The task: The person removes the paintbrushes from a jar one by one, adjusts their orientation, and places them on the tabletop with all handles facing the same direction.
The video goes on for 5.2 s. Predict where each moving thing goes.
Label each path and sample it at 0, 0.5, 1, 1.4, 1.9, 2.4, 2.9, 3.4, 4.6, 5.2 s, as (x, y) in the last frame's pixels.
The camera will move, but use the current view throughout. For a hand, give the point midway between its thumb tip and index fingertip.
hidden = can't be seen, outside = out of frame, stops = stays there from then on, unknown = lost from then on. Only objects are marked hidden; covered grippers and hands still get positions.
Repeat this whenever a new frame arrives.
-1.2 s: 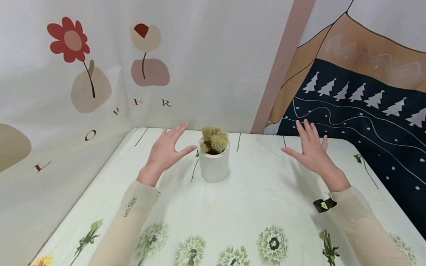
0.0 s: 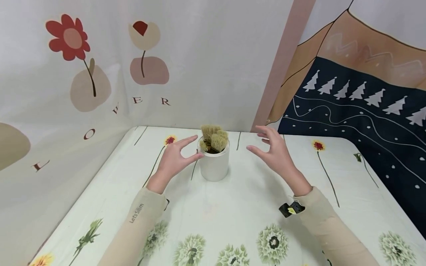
wide orange-handled paintbrush: (218, 142) (218, 142) (217, 143) (217, 142) (223, 129) (242, 119) (251, 123) (253, 127) (248, 141) (245, 150)
right hand: (246, 137) (224, 146) (212, 144) (215, 138) (227, 114) (251, 99) (260, 101) (259, 106) (251, 121) (247, 130)

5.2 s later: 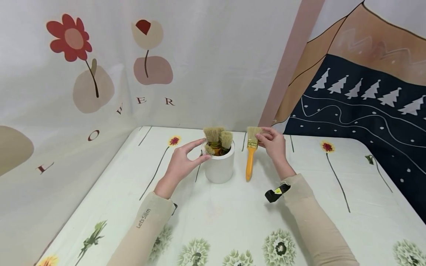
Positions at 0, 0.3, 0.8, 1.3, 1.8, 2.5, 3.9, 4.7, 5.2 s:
wide orange-handled paintbrush: (251, 153) (250, 157) (249, 162) (248, 164) stops
narrow orange-handled paintbrush: (226, 140) (226, 140) (226, 140) (226, 140) (226, 140) (226, 140) (225, 141) (231, 136) (249, 124)
right hand: (253, 131) (251, 136) (248, 143) (248, 146) (247, 139) (236, 135) (223, 137) (237, 117) (261, 103)

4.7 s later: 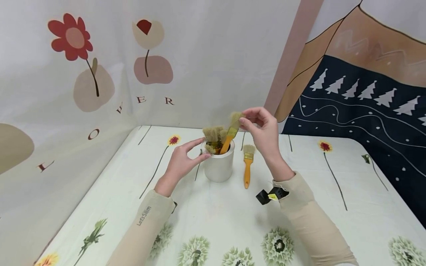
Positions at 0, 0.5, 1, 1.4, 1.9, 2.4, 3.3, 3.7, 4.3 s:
narrow orange-handled paintbrush: (230, 134) (248, 124) (259, 127) (266, 133) (265, 140) (263, 150) (259, 163) (257, 167) (257, 167)
right hand: (236, 116) (261, 103) (272, 105) (273, 111) (272, 120) (268, 131) (258, 146) (260, 144) (258, 136)

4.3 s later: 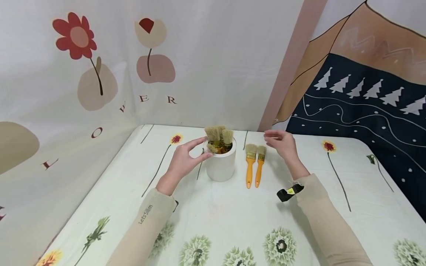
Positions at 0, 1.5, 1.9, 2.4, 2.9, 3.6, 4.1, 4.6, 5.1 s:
narrow orange-handled paintbrush: (212, 148) (212, 148) (212, 148) (211, 147) (213, 147) (227, 136) (255, 126) (280, 139) (279, 154)
right hand: (261, 135) (222, 139) (207, 147) (207, 149) (209, 145) (236, 125) (269, 111) (289, 120) (284, 135)

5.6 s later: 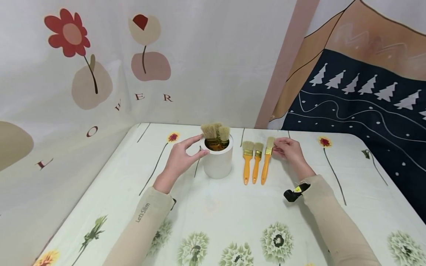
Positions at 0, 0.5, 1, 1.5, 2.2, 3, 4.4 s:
narrow orange-handled paintbrush: (224, 134) (224, 134) (224, 134) (224, 134) (224, 134) (223, 135) (252, 116)
right hand: (269, 142) (267, 146) (268, 142) (253, 136) (229, 130) (221, 131) (263, 98)

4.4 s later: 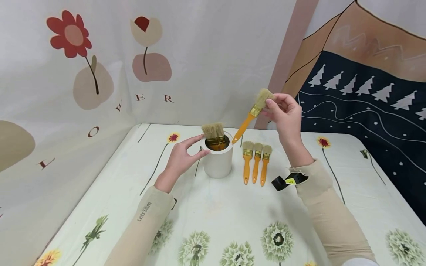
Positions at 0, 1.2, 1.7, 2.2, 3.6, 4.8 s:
narrow orange-handled paintbrush: (252, 115) (273, 132) (276, 145) (274, 153) (273, 162) (273, 162)
right hand: (263, 98) (279, 114) (280, 125) (277, 135) (277, 139) (245, 128)

